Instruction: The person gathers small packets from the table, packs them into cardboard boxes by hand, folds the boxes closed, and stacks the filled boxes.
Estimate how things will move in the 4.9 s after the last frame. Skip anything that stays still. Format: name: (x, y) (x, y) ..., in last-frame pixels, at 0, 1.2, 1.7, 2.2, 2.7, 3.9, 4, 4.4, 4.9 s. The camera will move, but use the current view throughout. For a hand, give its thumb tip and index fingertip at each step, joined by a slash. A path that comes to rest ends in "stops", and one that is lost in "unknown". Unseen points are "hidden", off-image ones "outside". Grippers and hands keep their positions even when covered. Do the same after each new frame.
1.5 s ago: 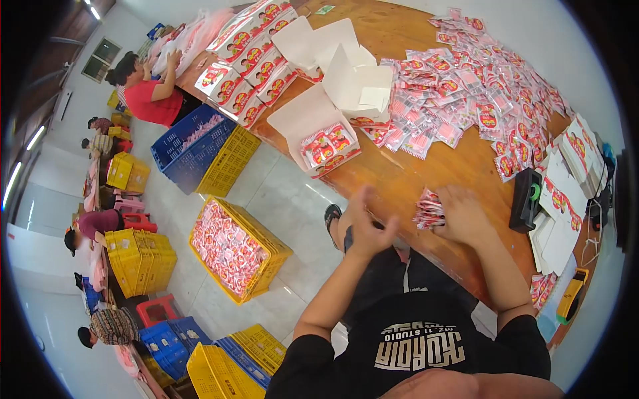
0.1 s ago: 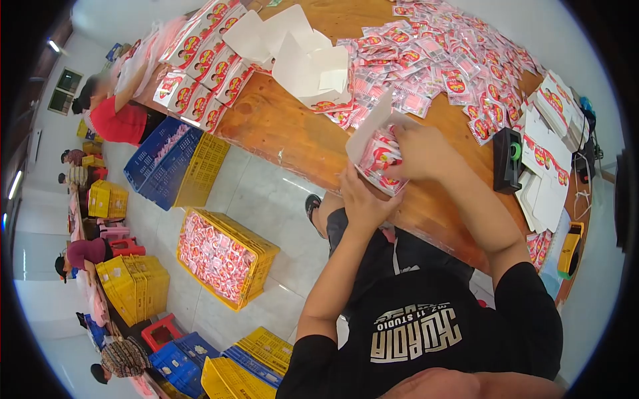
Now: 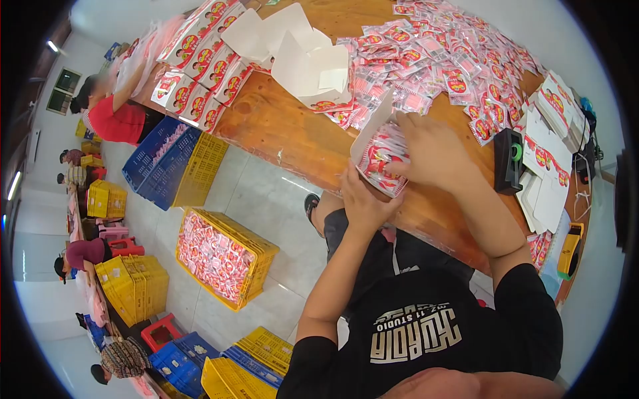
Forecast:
white and red cardboard box: (381, 156) (387, 155) (384, 154) (324, 143) (310, 124) stops
left hand: (400, 190)/(349, 159) (400, 190)/(350, 158) (392, 196)/(346, 162) (340, 178)/(283, 156) (327, 182)/(292, 171) (407, 174)/(398, 143) (407, 174)/(397, 143) (406, 172)/(392, 141) (405, 171)/(391, 139)
right hand: (395, 164)/(404, 127) (396, 164)/(395, 145) (409, 197)/(404, 192) (572, 272)/(572, 284) (579, 296)/(575, 309) (548, 366)/(553, 370) (561, 354)/(563, 361) (497, 264)/(523, 291) (463, 284)/(462, 298)

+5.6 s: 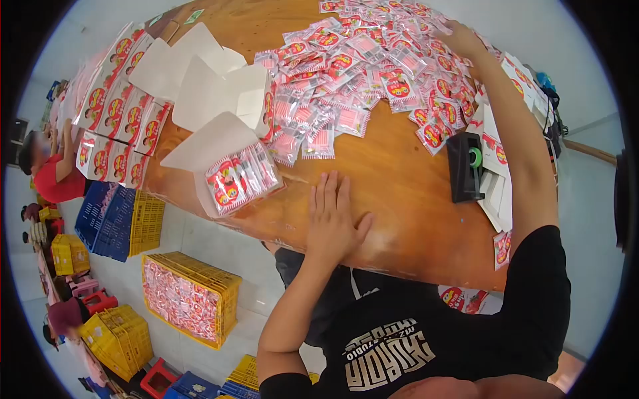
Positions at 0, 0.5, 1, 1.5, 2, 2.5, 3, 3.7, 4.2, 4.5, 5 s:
stack of pink candy packets: hidden hidden hidden hidden (344, 246) (342, 217) (357, 236) (370, 221) (375, 233) (374, 231) (370, 222)
heap of pink candy packets: (369, 68) (358, 78) (362, 86) (363, 98) stops
single pink candy packet: hidden hidden (408, 187) (416, 253) stops
left hand: (367, 214)/(345, 175) (368, 210)/(329, 167) (366, 208)/(329, 171) (360, 242)/(342, 213) (347, 249)/(339, 243) (341, 214)/(324, 199) (362, 239)/(342, 213) (368, 231)/(360, 227) (368, 238)/(358, 213) (366, 239)/(359, 213) (364, 232)/(356, 216)
right hand: (432, 33)/(444, 22) (373, 51)/(389, 31) (364, 116)/(376, 80) (404, 195)/(406, 176) (374, 225)/(367, 212) (378, 209)/(382, 185) (370, 190)/(368, 186) (375, 223)/(373, 206) (407, 177)/(402, 159) (391, 154)/(381, 137) (378, 221)/(373, 201)

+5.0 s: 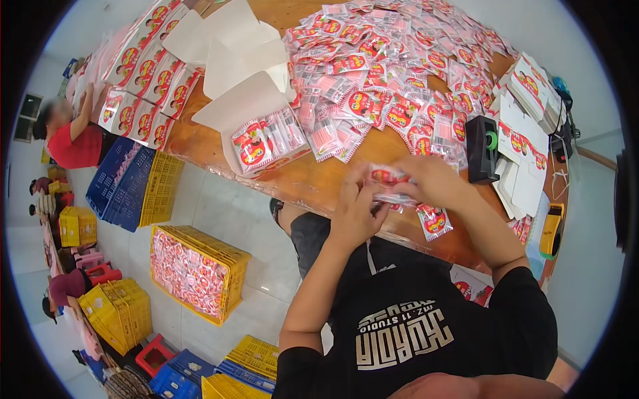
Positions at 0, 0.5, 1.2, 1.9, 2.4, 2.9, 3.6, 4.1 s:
left hand: (384, 199)/(379, 179) (387, 206)/(382, 178) (388, 205)/(384, 182) (388, 204)/(385, 183) (387, 200)/(377, 177) (389, 205)/(379, 167) (390, 205)/(362, 158) (377, 208)/(351, 170)
right hand: (399, 187)/(395, 168) (449, 139)/(437, 118) (446, 121)/(441, 109) (414, 127)/(411, 110) (390, 181)/(390, 175) (424, 161)/(416, 122) (392, 206)/(385, 171) (392, 208)/(386, 171)

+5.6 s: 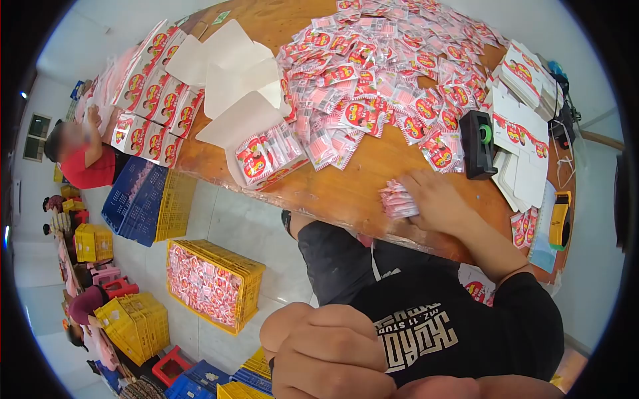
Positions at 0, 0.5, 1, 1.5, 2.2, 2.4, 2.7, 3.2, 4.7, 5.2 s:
white and red cardboard box: (260, 147) (260, 147) (262, 155) (370, 186) (391, 179) (390, 173) (393, 175) (396, 173) (396, 165) (395, 162)
stack of pink candy packets: (399, 199) (403, 194) (400, 191) (437, 180) (389, 182) (386, 179) (390, 179) (396, 177) (399, 164) (398, 160)
left hand: (395, 397)/outside (225, 180)/(201, 167) (283, 189)/(227, 156) (374, 219)/(323, 184) (397, 213)/(344, 176) (398, 213)/(346, 174) (395, 213)/(345, 174) (399, 216)/(395, 193) (414, 204)/(412, 162) (409, 200)/(401, 164)
right hand: (411, 213)/(404, 180) (404, 212)/(406, 177) (401, 207)/(406, 176) (429, 204)/(435, 164) (399, 189)/(406, 141) (382, 204)/(375, 165) (398, 200)/(401, 159) (411, 190)/(421, 185) (419, 182)/(418, 155) (416, 181)/(411, 159)

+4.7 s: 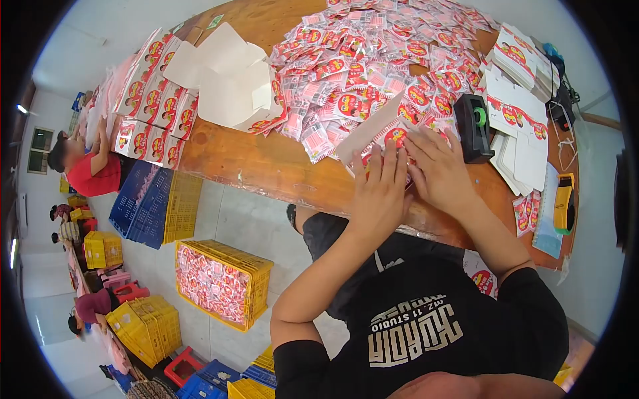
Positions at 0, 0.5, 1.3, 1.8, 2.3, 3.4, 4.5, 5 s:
white and red cardboard box: (389, 152) (389, 149) (385, 156) (386, 161) (394, 178) (388, 174) (393, 161) (392, 160)
left hand: (409, 190)/(403, 147) (405, 186)/(394, 150) (387, 194)/(367, 162) (366, 171)/(334, 149) (375, 205)/(376, 176) (387, 211)/(391, 188) (406, 193)/(407, 180) (406, 194)/(407, 181)
right hand: (413, 167)/(410, 140) (410, 166)/(403, 145) (412, 148)/(405, 139) (401, 148)/(393, 119) (424, 205)/(407, 189) (410, 201)/(398, 183) (483, 152)/(494, 149) (495, 150)/(492, 150)

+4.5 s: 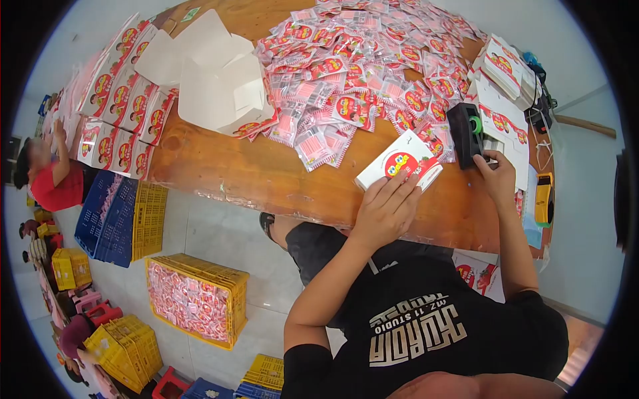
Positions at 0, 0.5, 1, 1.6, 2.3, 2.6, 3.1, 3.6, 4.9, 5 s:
piece of clear tape: hidden (483, 166) (477, 175) (424, 197) (419, 195) (420, 193) (417, 189) (412, 184) hidden hidden
left hand: (412, 201)/(416, 188) (413, 202)/(416, 189) (411, 202)/(417, 190) (412, 201)/(417, 188) (413, 200)/(416, 187) (412, 200)/(416, 188) (411, 199)/(415, 185) (409, 198)/(414, 181) (411, 197)/(400, 166) (410, 196)/(391, 161)
right hand: (476, 157)/(485, 154) (488, 156)/(483, 156) (476, 175)/(474, 177) (432, 204)/(429, 206) (421, 201)/(420, 204) (421, 194)/(420, 196) (415, 188)/(415, 197) (410, 181)/(411, 193) (408, 198)/(412, 194) (407, 197)/(410, 194)

